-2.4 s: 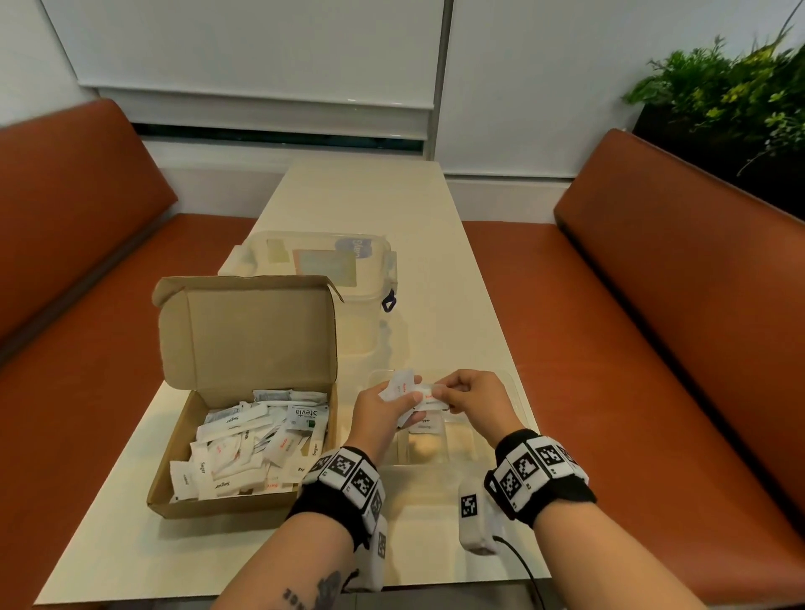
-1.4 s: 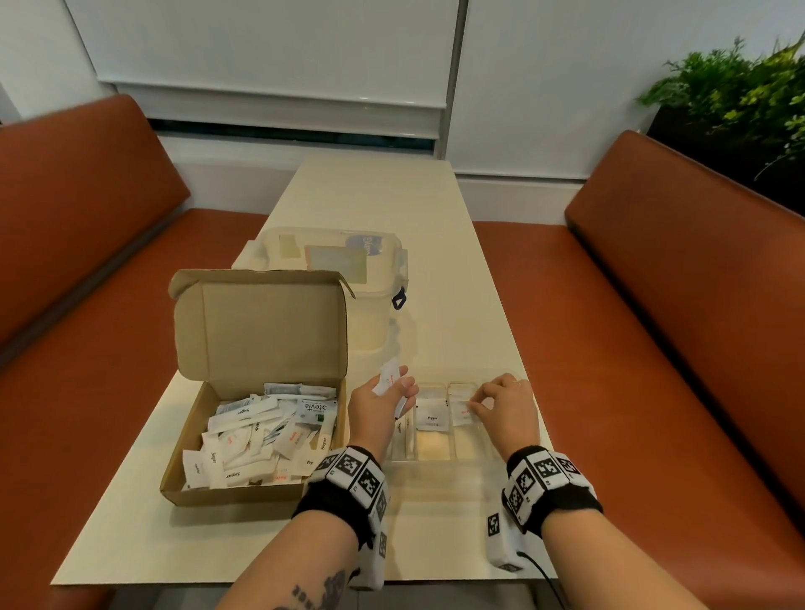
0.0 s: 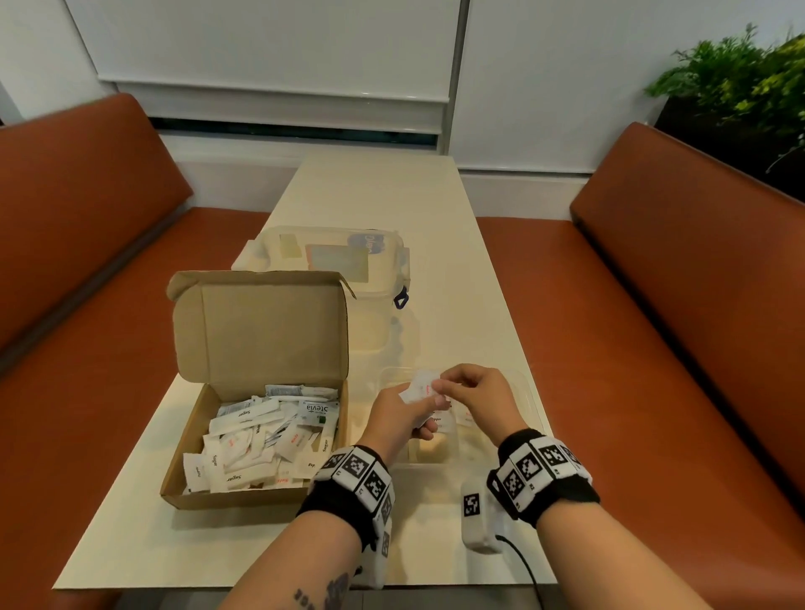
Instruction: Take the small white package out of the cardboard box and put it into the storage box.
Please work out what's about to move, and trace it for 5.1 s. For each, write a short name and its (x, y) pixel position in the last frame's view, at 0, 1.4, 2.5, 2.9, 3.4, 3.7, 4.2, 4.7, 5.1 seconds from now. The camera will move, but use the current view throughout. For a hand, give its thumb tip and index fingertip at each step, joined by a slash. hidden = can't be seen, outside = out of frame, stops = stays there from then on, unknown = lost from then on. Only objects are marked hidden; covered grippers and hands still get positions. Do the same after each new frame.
small white packet: (425, 384) (465, 389) (464, 410) (469, 418) (469, 418) hidden hidden hidden hidden
small white packet: hidden hidden hidden (431, 388) (452, 394) (466, 415) (466, 407) (467, 419) (467, 419)
left hand: (443, 397)/(440, 390) (426, 385)/(422, 378) (430, 389)/(426, 380) (446, 401)/(445, 398) (429, 386)/(432, 390) (422, 381)/(426, 381) (421, 377)/(426, 382) (405, 370)/(424, 378) (406, 362)/(432, 366)
right hand: (434, 383)/(439, 385) (466, 382)/(466, 384) (469, 415)/(475, 402) (443, 385)/(447, 382) (461, 387)/(463, 390) (473, 404)/(476, 406) (467, 417)/(478, 408) (455, 392)/(470, 397) (417, 398)/(423, 399)

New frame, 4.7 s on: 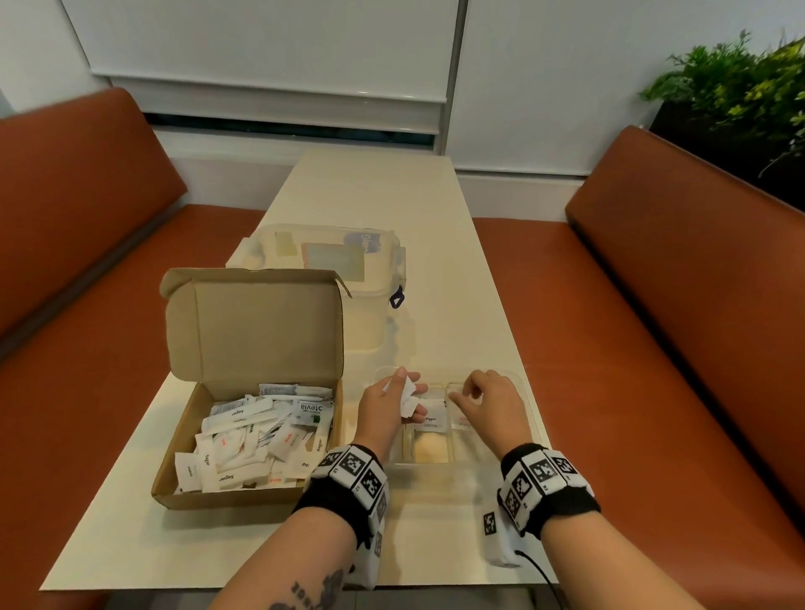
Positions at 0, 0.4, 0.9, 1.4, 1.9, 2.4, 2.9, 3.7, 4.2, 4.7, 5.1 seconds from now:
white sugar packet: (409, 397) (414, 392) (427, 390) (436, 379) (437, 378) (424, 417) stops
small white packet with red print: hidden hidden (396, 380) (400, 381) (404, 382) hidden hidden (417, 383) (453, 394) (459, 415) (459, 413)
left hand: (400, 369)/(419, 378) (402, 362)/(427, 366) (382, 365)/(396, 357) (432, 384)/(437, 387) (428, 379)/(426, 376) (390, 368)/(403, 357) (390, 371)/(402, 359) (418, 382)/(407, 347) (416, 379)/(421, 369) (368, 405)/(373, 352) (367, 406)/(373, 354)
right hand: (450, 392)/(464, 397) (412, 398)/(418, 398) (436, 388)/(438, 392) (437, 371)/(438, 359) (438, 380)/(441, 373) (426, 405)/(428, 406) (426, 417)/(434, 401) (430, 382)/(428, 374) (458, 390)/(462, 394) (464, 416)/(466, 409) (466, 417)/(469, 408)

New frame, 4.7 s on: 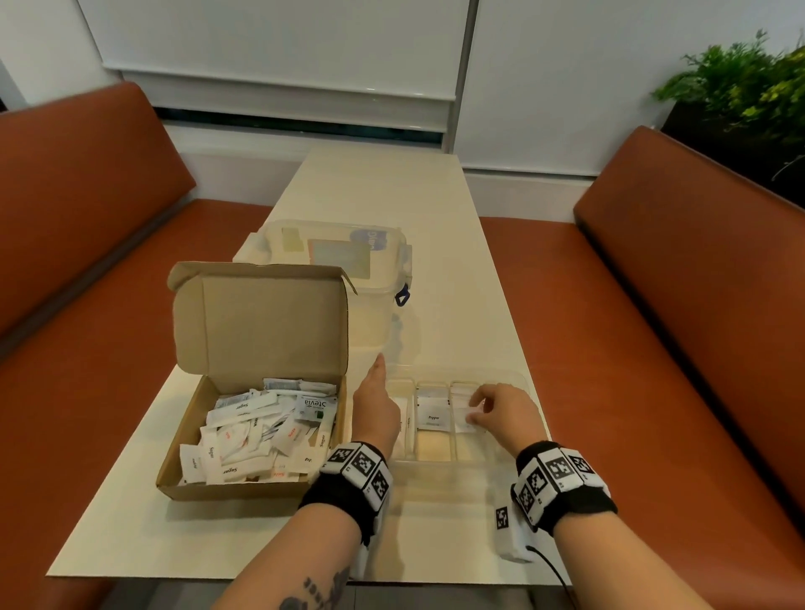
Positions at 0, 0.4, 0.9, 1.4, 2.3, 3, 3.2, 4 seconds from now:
handful of white packets: hidden hidden hidden hidden hidden (251, 371) (283, 351) (342, 359)
left hand: (372, 402)/(377, 349) (371, 402)/(378, 351) (371, 401)/(378, 352) (308, 340)/(318, 332) (186, 414)/(198, 396) (190, 378)/(182, 369) (240, 346)/(247, 345) (337, 361)/(354, 350)
right hand: (467, 415)/(470, 409) (470, 416)/(472, 408) (467, 417)/(472, 414) (335, 388)/(340, 383) (224, 420)/(236, 396) (247, 383)/(259, 372) (274, 353)/(286, 349) (391, 343)/(381, 346)

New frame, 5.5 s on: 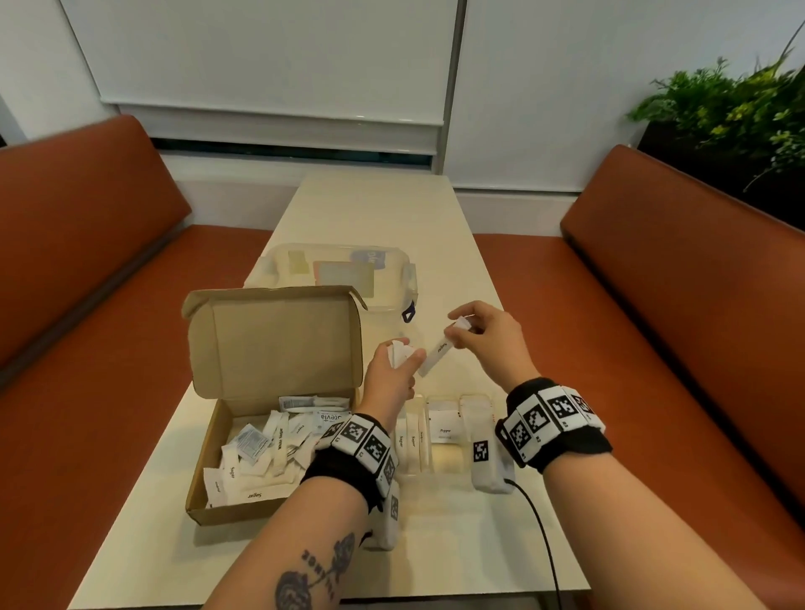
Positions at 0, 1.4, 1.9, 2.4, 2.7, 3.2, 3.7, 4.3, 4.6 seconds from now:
handful of white packets: (400, 355) (404, 351) (390, 351) (410, 350) (399, 348) (391, 365) (386, 363) (385, 347) (370, 331)
white sugar stick: (441, 348) (433, 354) (431, 365) (434, 368) (438, 387) (410, 446) stops
white sugar stick: hidden (420, 386) hidden hidden hidden hidden hidden (394, 390) (406, 361)
left hand: (420, 348)/(411, 340) (432, 353)/(424, 350) (418, 353)/(409, 351) (435, 360)/(427, 349) (421, 358)/(417, 351) (404, 366)/(400, 371) (397, 362)/(398, 373) (388, 337)/(403, 331) (367, 322)/(380, 312)
right hand: (449, 330)/(450, 321) (428, 356)/(432, 345) (462, 357)/(461, 356) (427, 372)/(426, 373) (426, 376)/(427, 388) (411, 426)/(410, 427) (403, 446)/(400, 424) (386, 382)/(391, 385) (426, 372)/(420, 366)

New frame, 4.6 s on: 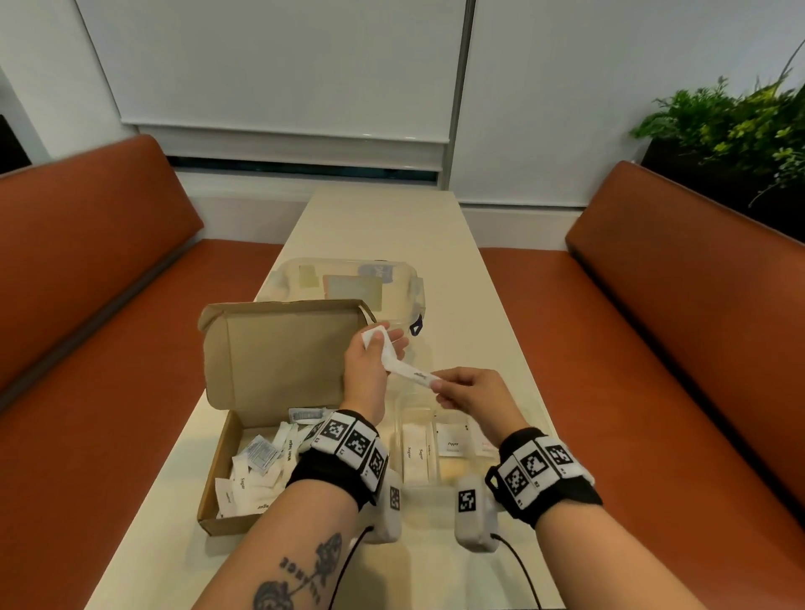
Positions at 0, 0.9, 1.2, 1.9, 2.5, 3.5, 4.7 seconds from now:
handful of white packets: (379, 345) (394, 350) (402, 344) (394, 362) (389, 375) (396, 383) (424, 381)
white sugar stick: (414, 374) (441, 342) (444, 370) (436, 388) (410, 456) stops
left hand: (376, 335)/(388, 325) (420, 346)/(416, 341) (425, 342)/(421, 339) (420, 365)/(416, 362) (394, 366)/(403, 368) (396, 381)/(409, 367) (437, 379)/(435, 366)
right hand: (434, 385)/(428, 379) (461, 337)/(470, 331) (429, 362)/(428, 359) (431, 378)/(440, 380) (430, 431)/(420, 432) (416, 417)/(420, 404) (450, 392)/(452, 394)

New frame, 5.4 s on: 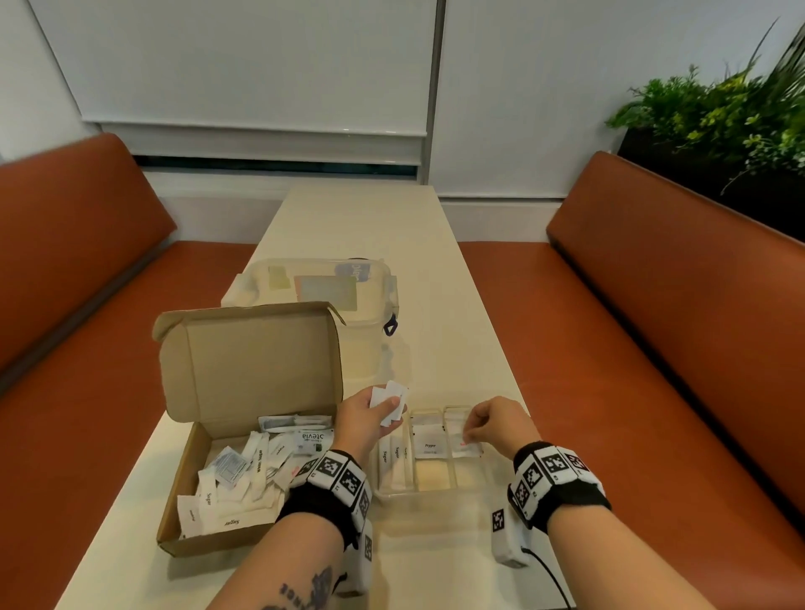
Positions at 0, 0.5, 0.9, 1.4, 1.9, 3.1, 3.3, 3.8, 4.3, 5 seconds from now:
handful of white packets: (389, 401) (388, 402) (388, 403) (401, 414) (393, 394) hidden hidden hidden hidden hidden
small white packet: hidden hidden hidden (415, 415) (425, 398) (457, 419) (462, 439) (458, 440) (462, 446) (462, 446)
small white packet: hidden hidden hidden hidden hidden (384, 394) (386, 398) (384, 396) (391, 408) (424, 405)
left hand: (395, 399)/(396, 389) (393, 401)/(392, 390) (393, 401)/(393, 389) (413, 399)/(419, 398) (417, 398)/(413, 394) (405, 389)/(406, 390) (403, 397)/(407, 397) (398, 396)/(407, 401) (387, 379)/(413, 396) (418, 409)/(415, 402)
right hand: (466, 438)/(467, 437) (467, 451)/(474, 438) (464, 450)/(470, 440) (423, 398)/(422, 398) (442, 390)/(441, 393) (460, 409)/(463, 417) (468, 437)/(469, 433) (475, 444)/(471, 439) (439, 412)/(444, 407) (431, 396)/(432, 402)

